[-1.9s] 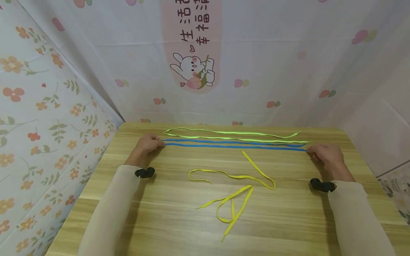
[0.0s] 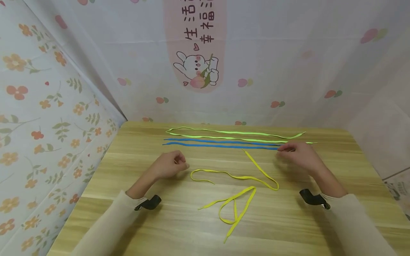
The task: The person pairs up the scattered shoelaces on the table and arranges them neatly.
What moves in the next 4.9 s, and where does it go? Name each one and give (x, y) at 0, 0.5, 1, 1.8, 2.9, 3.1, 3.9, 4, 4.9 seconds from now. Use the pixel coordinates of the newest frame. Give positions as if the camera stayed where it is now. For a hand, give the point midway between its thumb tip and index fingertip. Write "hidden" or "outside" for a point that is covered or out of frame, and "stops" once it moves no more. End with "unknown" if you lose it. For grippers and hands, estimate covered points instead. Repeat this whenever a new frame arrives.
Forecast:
left hand: (188, 165) (209, 184) (211, 189) (211, 185) (207, 178) (207, 175) (193, 161) (189, 158) (165, 144)
right hand: (280, 152) (255, 150) (248, 152) (249, 152) (253, 150) (254, 146) (262, 146) (265, 145) (309, 148)

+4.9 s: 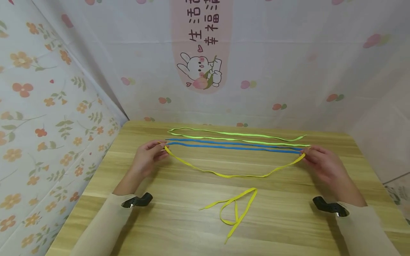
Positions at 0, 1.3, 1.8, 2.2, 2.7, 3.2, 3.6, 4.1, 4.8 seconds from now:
yellow shoelace: (236, 176) (240, 142) (244, 141) (243, 141) (240, 142) (241, 141) (241, 142) (242, 142) (241, 149)
left hand: (166, 144) (153, 134) (157, 131) (156, 131) (154, 133) (154, 135) (156, 134) (158, 135) (166, 138)

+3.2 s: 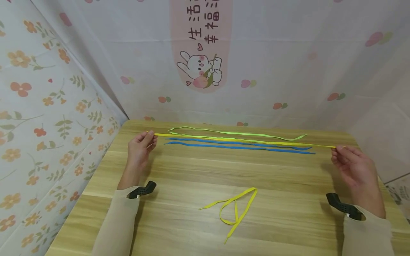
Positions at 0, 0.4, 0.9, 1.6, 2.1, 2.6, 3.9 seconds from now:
yellow shoelace: (242, 140) (241, 141) (242, 142) (241, 148) stops
left hand: (154, 134) (156, 133) (158, 134) (166, 138) (166, 139) (167, 142) (162, 145)
right hand: (343, 149) (342, 149) (340, 149) (330, 151) (325, 150) (323, 153) (326, 157)

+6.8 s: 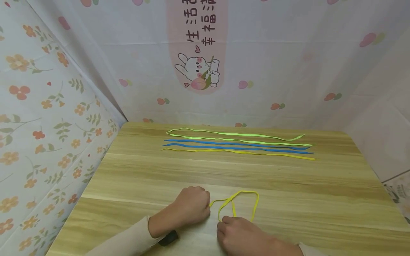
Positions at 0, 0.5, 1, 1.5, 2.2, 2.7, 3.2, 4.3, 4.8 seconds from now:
yellow shoelace: (234, 204) (230, 203) (221, 189) (233, 191) (243, 181) (249, 170) (248, 154) (240, 162) (239, 161)
left hand: (203, 209) (202, 198) (194, 185) (181, 172) (169, 160) (164, 155) (160, 151) (165, 153) (165, 153)
right hand: (232, 239) (242, 223) (264, 187) (297, 167) (335, 153) (347, 150) unknown

